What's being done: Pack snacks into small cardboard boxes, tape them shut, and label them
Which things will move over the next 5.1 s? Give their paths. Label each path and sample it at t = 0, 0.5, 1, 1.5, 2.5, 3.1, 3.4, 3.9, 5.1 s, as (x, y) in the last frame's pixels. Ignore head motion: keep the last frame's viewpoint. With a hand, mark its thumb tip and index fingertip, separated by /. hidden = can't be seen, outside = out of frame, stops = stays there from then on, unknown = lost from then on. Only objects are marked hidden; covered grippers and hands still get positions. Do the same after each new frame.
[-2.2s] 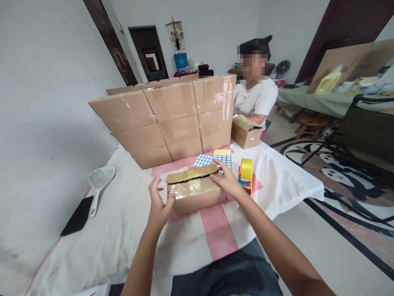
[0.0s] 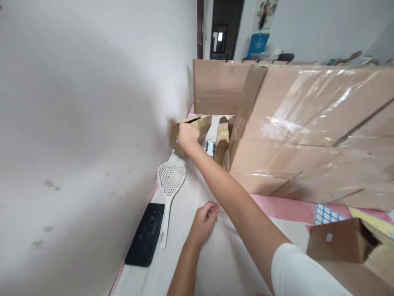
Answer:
small cardboard box: (351, 255) (351, 255) (351, 255) (351, 255) (351, 255) (351, 255) (344, 257) outside outside
small cardboard box: (190, 132) (195, 151) (188, 149) stops
green and white snack carton: (211, 149) (211, 149) (211, 148) (209, 152) (209, 163) (209, 163) hidden hidden hidden
left hand: (216, 210)/(220, 211) (218, 210)/(221, 212) (218, 209)/(220, 212) (217, 210)/(221, 213) (216, 208)/(216, 206) (329, 266)/(302, 227) outside outside unknown
right hand: (184, 131)/(182, 131) (206, 137)/(209, 129) (202, 154)/(206, 146) (198, 151)/(203, 145) (190, 239)/(178, 222) unknown

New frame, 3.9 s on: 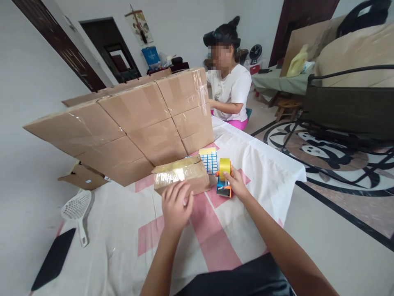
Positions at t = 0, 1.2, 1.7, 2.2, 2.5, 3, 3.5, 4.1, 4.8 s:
tape dispenser with yellow roll: (225, 177) (233, 181) (232, 185) (230, 188) (231, 187) (226, 193) (230, 190) (228, 195) (226, 192)
left hand: (192, 193)/(192, 185) (229, 221)/(233, 230) (226, 219)/(228, 231) (223, 218)/(225, 231) (224, 218)/(225, 234) (222, 219)/(224, 235) (223, 222)/(226, 237) (222, 218)/(222, 238) (223, 220)/(216, 239)
right hand: (223, 171)/(220, 168) (249, 166)/(237, 172) (248, 172)/(237, 177) (244, 173)/(239, 174) (244, 172)/(238, 178) (234, 176)/(231, 182) (240, 173)/(231, 177) (236, 175)/(231, 180) (234, 176)/(228, 178)

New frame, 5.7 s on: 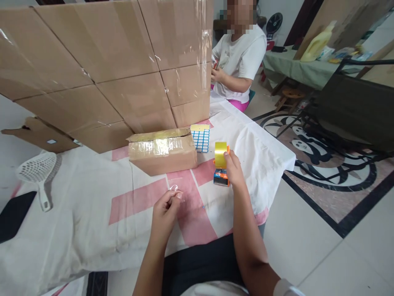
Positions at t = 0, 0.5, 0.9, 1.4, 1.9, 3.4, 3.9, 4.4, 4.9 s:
small cardboard box: (163, 151) (163, 151) (163, 151) (163, 151) (163, 151) (157, 138) (166, 148) (165, 147) (166, 142)
strip of clear tape: (176, 190) (178, 203) (164, 196) (170, 137) (178, 137) (169, 136) (176, 140) (176, 140) (176, 137)
left hand: (180, 195)/(182, 196) (177, 204)/(182, 203) (168, 200)/(173, 195) (174, 163)/(166, 144) (184, 162)/(179, 148) (176, 163)/(166, 147) (179, 163)/(177, 149) stops
right hand: (225, 152)/(220, 157) (179, 193)/(175, 189) (161, 185)/(161, 193) (169, 127)/(171, 130) (174, 130)/(175, 132) (165, 120)/(174, 124) (175, 133)/(178, 134) (174, 129)/(175, 129) (175, 126)/(177, 127)

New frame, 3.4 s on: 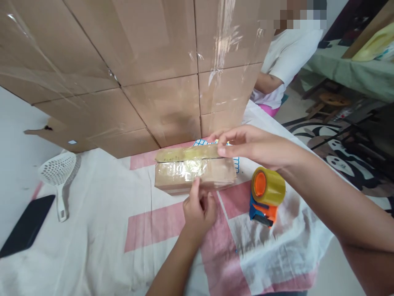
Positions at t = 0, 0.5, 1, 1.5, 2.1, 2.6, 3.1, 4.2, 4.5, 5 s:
small cardboard box: (195, 168) (194, 169) (195, 168) (197, 164) (198, 162) (198, 159) (196, 161) (193, 162) (198, 161) (198, 161)
label sheet with exposed yellow backing: (235, 162) hidden hidden hidden hidden hidden hidden (285, 170) (247, 211) (211, 220)
strip of clear tape: (208, 164) (209, 163) (211, 163) (213, 162) (215, 156) (214, 157) hidden hidden hidden hidden
left hand: (208, 194)/(200, 175) (211, 192)/(211, 175) (211, 191)/(211, 175) (212, 192)/(213, 175) (214, 172)/(213, 160) (216, 171)/(212, 164) (217, 197)/(217, 203) (226, 178)/(232, 166) (197, 198)/(203, 191) (219, 232)/(225, 220)
right hand: (213, 151)/(222, 155) (209, 153)/(214, 156) (209, 149)/(211, 151) (216, 151)/(220, 155) (217, 150)/(217, 153) (211, 151)/(216, 143) unknown

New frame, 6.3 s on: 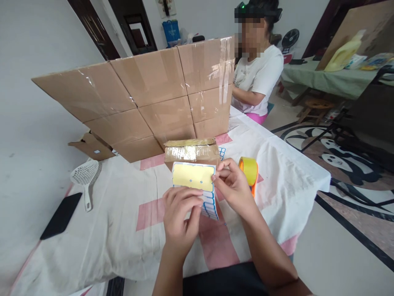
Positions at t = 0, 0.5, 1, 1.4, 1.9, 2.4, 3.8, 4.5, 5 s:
small cardboard box: (191, 153) (191, 153) (191, 153) (191, 153) (191, 153) (189, 152) (174, 166) (171, 168) (170, 170)
label sheet with exposed yellow backing: (197, 187) (247, 134) (239, 145) stops
small blue-edged label sticker: hidden (189, 190) (204, 179) (198, 159) (218, 160) (229, 150) (202, 170) stops
left hand: (196, 201)/(202, 203) (187, 188)/(179, 186) (201, 179)/(196, 175) (196, 161)/(193, 153) (212, 165)/(217, 158) (193, 153)/(195, 142) (177, 160)/(182, 151) stops
right hand: (211, 177)/(219, 173) (270, 129)/(267, 124) (217, 164)/(213, 162) (221, 154)/(217, 155) (221, 161)/(220, 160) (232, 152)/(229, 152) (203, 172)/(203, 172) stops

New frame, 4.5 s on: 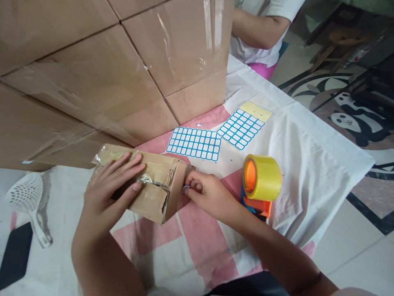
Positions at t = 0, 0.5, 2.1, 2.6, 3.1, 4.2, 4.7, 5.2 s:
small cardboard box: (142, 183) (142, 183) (341, 63) (286, 68) (262, 71) stops
small cardboard box: (25, 165) (25, 165) (25, 165) (25, 165) (25, 165) outside (12, 259) (163, 237)
green and white snack carton: hidden hidden hidden hidden hidden (36, 155) (76, 254) hidden
left hand: (139, 181)/(147, 166) (141, 181)/(147, 166) (111, 229)/(113, 223) (235, 165)/(240, 150) (67, 233)/(66, 219) outside outside (36, 286)/(104, 220)
right hand: (188, 190)/(188, 191) (188, 188)/(187, 189) outside unknown

